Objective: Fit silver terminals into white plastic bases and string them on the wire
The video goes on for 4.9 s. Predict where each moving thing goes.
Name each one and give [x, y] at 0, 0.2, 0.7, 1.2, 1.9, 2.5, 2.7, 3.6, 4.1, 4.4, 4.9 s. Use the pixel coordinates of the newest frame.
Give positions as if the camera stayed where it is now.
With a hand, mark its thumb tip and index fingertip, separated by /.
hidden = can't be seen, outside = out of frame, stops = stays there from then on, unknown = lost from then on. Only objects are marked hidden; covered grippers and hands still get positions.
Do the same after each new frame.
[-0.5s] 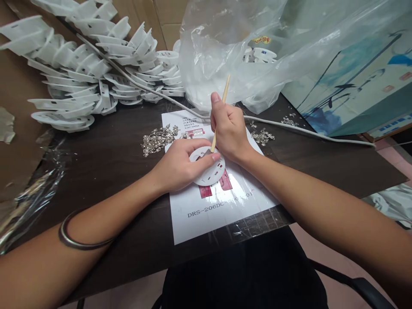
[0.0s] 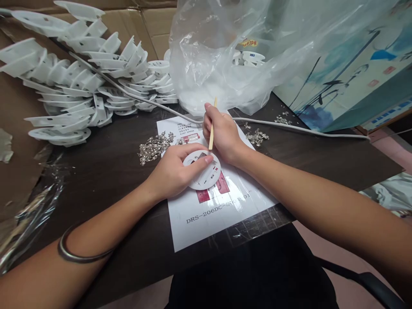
round white plastic base: [202, 170] [202, 170] [201, 171] [201, 171] [201, 168] [199, 167] [199, 168] [198, 168] [198, 168] [198, 164] [197, 157]
thin wooden stick: [213, 124] [213, 124] [212, 124] [210, 124] [225, 117] [212, 118] [212, 118] [264, 113] [257, 117] [262, 103] [232, 121]
left hand: [213, 156]/[212, 163] [212, 157]/[213, 163] [213, 157]/[214, 163] [213, 158]/[211, 167] [210, 152]/[213, 159] [206, 150]/[211, 160] [204, 152]/[212, 159] [205, 151]/[213, 160] [204, 152]/[213, 160] [202, 147]/[210, 156] [195, 141]/[206, 145]
right hand: [203, 94]/[212, 126] [202, 99]/[212, 127] [200, 97]/[209, 128] [198, 101]/[208, 130] [217, 89]/[211, 123] [200, 106]/[203, 135] [200, 106]/[203, 136] [246, 125]/[246, 127] [248, 125]/[242, 125] [240, 113]/[243, 115] [206, 139]/[207, 138]

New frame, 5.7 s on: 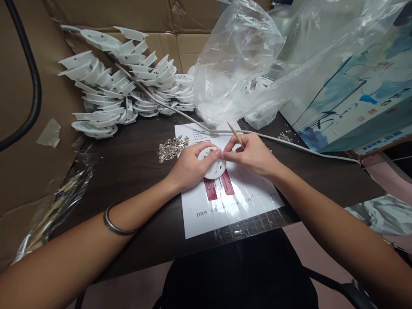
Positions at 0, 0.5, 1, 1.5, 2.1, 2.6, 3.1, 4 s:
thin wooden stick: [238, 137] [239, 138] [248, 137] [246, 142] [244, 138] [250, 133] [248, 135] [254, 142]
right hand: [218, 156]/[226, 158] [218, 157]/[221, 154] [242, 121]/[235, 139] [237, 120]/[241, 149] [237, 118]/[238, 144] [248, 109]/[238, 138] [237, 127]/[231, 147] [248, 138]/[223, 119]

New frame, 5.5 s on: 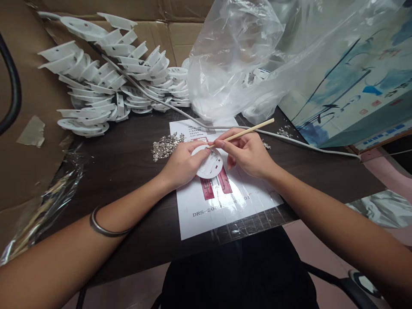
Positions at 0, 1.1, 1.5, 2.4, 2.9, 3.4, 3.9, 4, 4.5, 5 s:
round white plastic base: [207, 162] [206, 162] [206, 162] [206, 158] [206, 158] [205, 158] [205, 158] [206, 158] [205, 158] [211, 154]
thin wooden stick: [242, 133] [247, 135] [247, 135] [251, 133] [249, 136] [242, 148] [254, 125] [248, 130] [238, 134] [249, 128]
left hand: [213, 149]/[221, 149] [213, 151]/[221, 150] [214, 151]/[220, 150] [212, 149]/[218, 147] [210, 149]/[217, 149] [211, 149]/[216, 146] [212, 147]/[214, 147] [212, 147]/[214, 148] [213, 147]/[215, 148] [214, 144]/[220, 138]
right hand: [215, 143]/[216, 146] [220, 143]/[220, 154] [217, 145]/[217, 157] [221, 144]/[219, 153] [218, 146]/[213, 152] [215, 153]/[212, 155] [230, 133]/[225, 144] [219, 144]/[225, 153] [214, 150]/[222, 159] [216, 145]/[223, 150]

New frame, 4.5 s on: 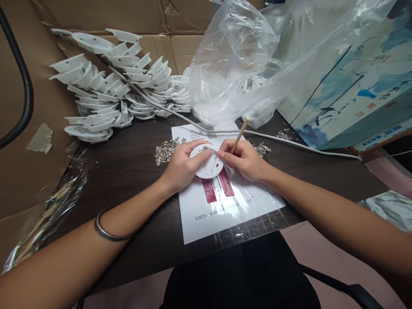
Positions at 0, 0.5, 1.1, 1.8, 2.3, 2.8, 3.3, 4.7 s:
round white plastic base: [207, 161] [213, 157] [214, 156] [210, 149] [212, 139] [204, 143] [204, 143] [205, 146]
thin wooden stick: [239, 137] [249, 132] [251, 131] [271, 139] [252, 143] [256, 129] [229, 124] [230, 138]
left hand: [214, 151]/[216, 152] [216, 147]/[221, 142] [213, 145]/[219, 138] [219, 153]/[222, 138] [223, 159]/[215, 128] [222, 155]/[214, 154] [211, 146]/[212, 154] [218, 151]/[208, 135]
right hand: [215, 153]/[224, 162] [218, 149]/[225, 154] [221, 146]/[226, 151] [225, 147]/[224, 152] [222, 154]/[223, 156] [225, 145]/[229, 145] [213, 142]/[219, 143] [225, 140]/[236, 146]

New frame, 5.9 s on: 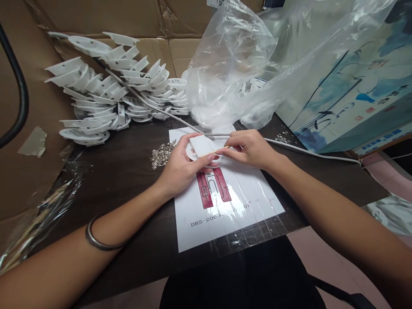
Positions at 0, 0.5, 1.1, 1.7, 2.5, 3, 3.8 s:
thin wooden stick: [226, 148] hidden hidden hidden [231, 124] [231, 132] [231, 138]
left hand: [218, 156]/[204, 137] [217, 156]/[205, 137] [217, 155]/[206, 137] [213, 149]/[205, 136] [214, 155]/[207, 141] [204, 148]/[206, 139] [207, 150]/[209, 139]
right hand: [217, 151]/[227, 155] [216, 154]/[223, 160] [213, 155]/[229, 166] [214, 154]/[222, 161] [223, 129]/[239, 148] [213, 154]/[208, 141] [211, 159]/[206, 143]

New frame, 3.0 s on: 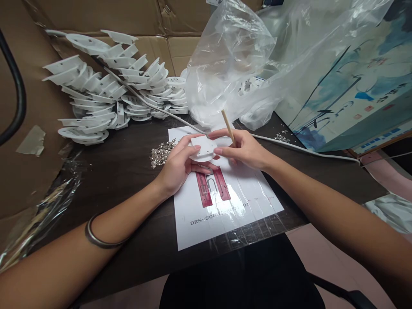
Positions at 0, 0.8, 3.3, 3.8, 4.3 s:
round white plastic base: [203, 149] [204, 149] [190, 128] hidden hidden
thin wooden stick: [230, 130] [230, 136] [216, 83] [234, 89] [234, 90]
translucent plastic bag of white parts: [229, 68] [229, 68] [233, 72] [238, 75] [235, 82]
left hand: [203, 146]/[205, 137] [205, 149]/[208, 137] [188, 127]/[185, 139] unknown
right hand: [211, 153]/[207, 139] [210, 158]/[205, 141] [227, 98]/[225, 94] [229, 109]/[238, 103] [232, 110]/[225, 108]

